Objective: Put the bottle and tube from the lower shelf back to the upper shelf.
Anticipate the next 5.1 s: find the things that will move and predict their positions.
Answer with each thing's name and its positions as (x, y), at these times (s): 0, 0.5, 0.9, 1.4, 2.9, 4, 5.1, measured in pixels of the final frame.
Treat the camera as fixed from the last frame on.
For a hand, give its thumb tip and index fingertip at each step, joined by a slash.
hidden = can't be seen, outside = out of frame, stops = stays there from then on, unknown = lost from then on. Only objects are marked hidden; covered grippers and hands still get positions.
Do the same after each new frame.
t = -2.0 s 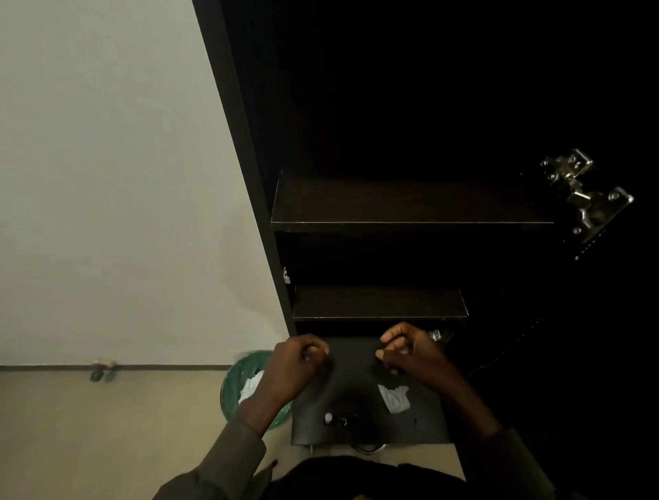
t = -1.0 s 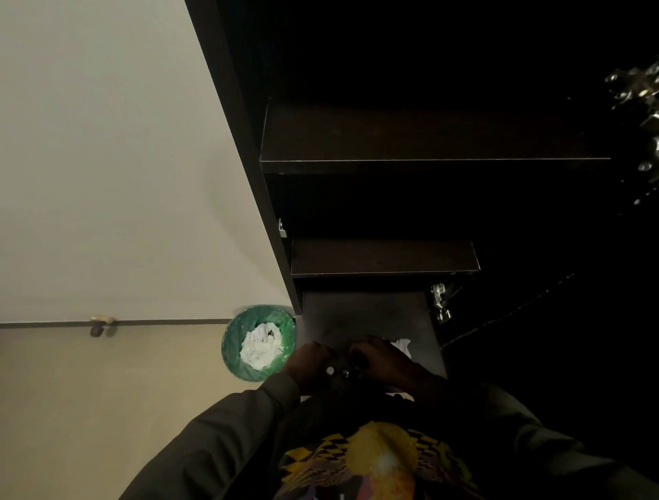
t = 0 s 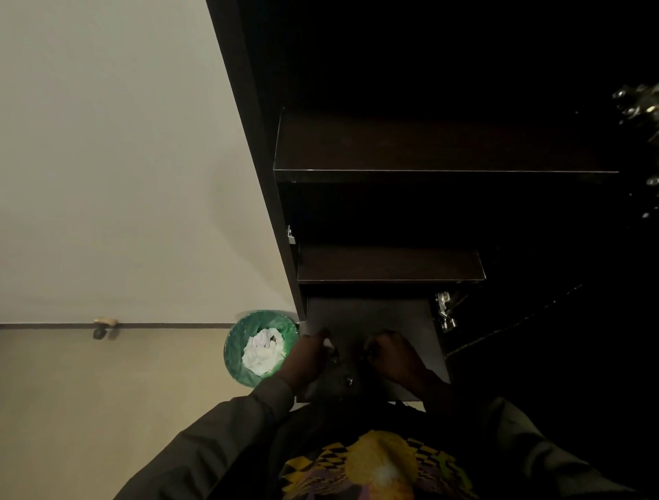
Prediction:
dark nail polish bottle with white cap: (331, 350) (346, 309) (363, 255) hidden hidden hidden hidden
red nail polish bottle with black cap: (366, 353) (373, 314) (401, 261) hidden hidden hidden hidden
left hand: (325, 351)/(329, 336) (340, 303)/(346, 295) (357, 238)/(368, 209) unknown
right hand: (370, 359)/(366, 355) (383, 311)/(377, 301) (408, 240)/(403, 217) unknown

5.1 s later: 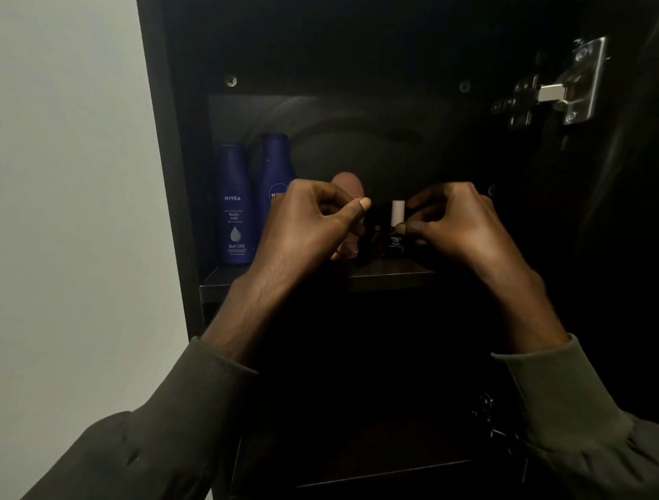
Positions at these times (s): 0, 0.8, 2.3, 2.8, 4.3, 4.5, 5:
black-capped nail polish bottle with pale blue label: hidden hidden outside outside (383, 489) (387, 435) (403, 305)
left hand: (366, 197)/(363, 212) (359, 316)/(376, 337) outside outside (354, 490)/(370, 477) (357, 434)/(372, 422) (351, 328)/(372, 314)
right hand: (397, 225)/(408, 200) (427, 331)/(423, 309) outside outside outside/(381, 479) (377, 470)/(382, 423) (397, 322)/(407, 279)

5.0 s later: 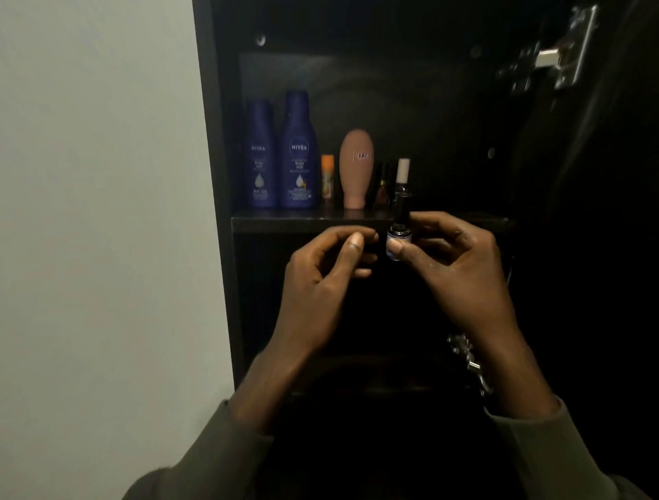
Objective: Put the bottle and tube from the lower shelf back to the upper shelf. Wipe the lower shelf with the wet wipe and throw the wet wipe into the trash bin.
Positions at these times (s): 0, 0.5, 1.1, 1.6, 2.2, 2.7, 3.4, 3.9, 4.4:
black-capped nail polish bottle with pale blue label: (399, 229) (433, 165) (423, 175) (424, 176) (415, 163) hidden hidden hidden hidden
left hand: (354, 242)/(373, 233) (342, 174)/(364, 165) (320, 148)/(339, 140) (313, 145)/(333, 139) (301, 147)/(318, 144) (312, 320)/(333, 329) outside outside outside
right hand: (393, 241)/(405, 207) (427, 163)/(446, 145) (421, 176)/(434, 168) (419, 180)/(438, 162) (460, 185)/(489, 148) (434, 362)/(437, 339) outside outside outside

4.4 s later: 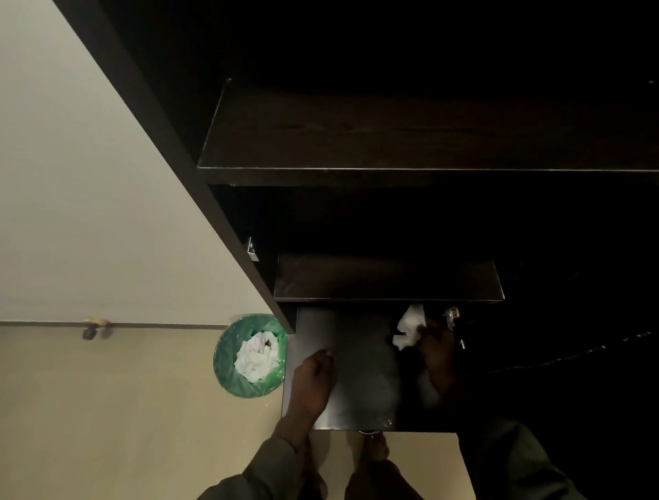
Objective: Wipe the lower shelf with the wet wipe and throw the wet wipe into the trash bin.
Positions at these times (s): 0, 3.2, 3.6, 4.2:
white wet wipe: (410, 327) hidden (418, 394) (419, 375)
left hand: (330, 359)/(336, 361) (282, 358)/(301, 368) (294, 355)/(311, 366) (310, 363)/(325, 376)

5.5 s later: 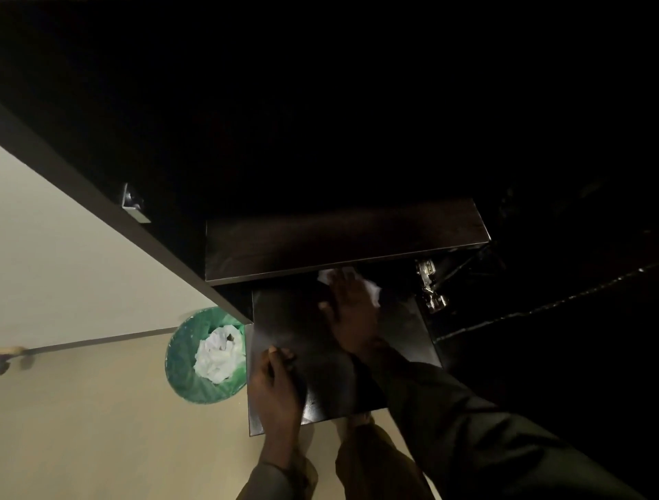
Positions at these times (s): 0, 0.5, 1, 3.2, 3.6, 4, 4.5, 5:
white wet wipe: (350, 285) (331, 362) (403, 368) hidden (310, 416) (336, 348) (324, 332) (328, 323)
left hand: (269, 351)/(293, 356) (263, 350)/(288, 355) (267, 352)/(288, 360) (268, 360)/(289, 380) (270, 329)/(292, 340) (313, 355)/(311, 342) (299, 307)/(303, 322) (317, 333)/(315, 304)
right hand: (327, 302)/(337, 276) (307, 408)/(317, 365) (366, 387)/(388, 358) unknown

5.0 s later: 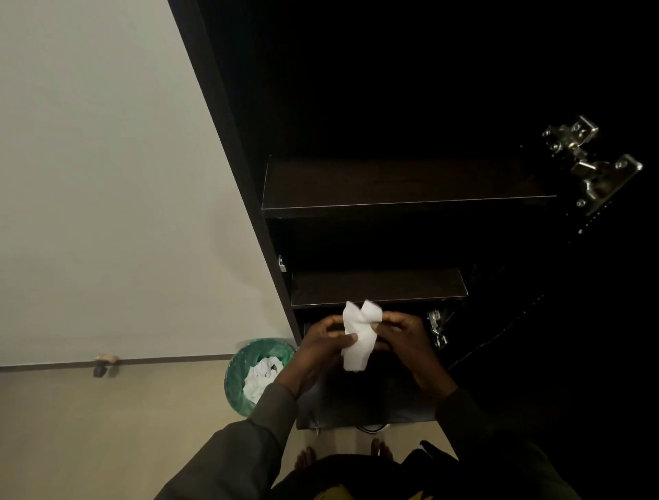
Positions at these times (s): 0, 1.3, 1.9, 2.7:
white wet wipe: (360, 334) (313, 335) (225, 335) (242, 349)
left hand: (354, 338)/(353, 323) (315, 340)/(314, 331) (228, 333)/(244, 339) (233, 341)/(224, 342)
right hand: (374, 327)/(368, 319) (320, 340)/(327, 328) (235, 361)/(226, 337) (274, 355)/(260, 329)

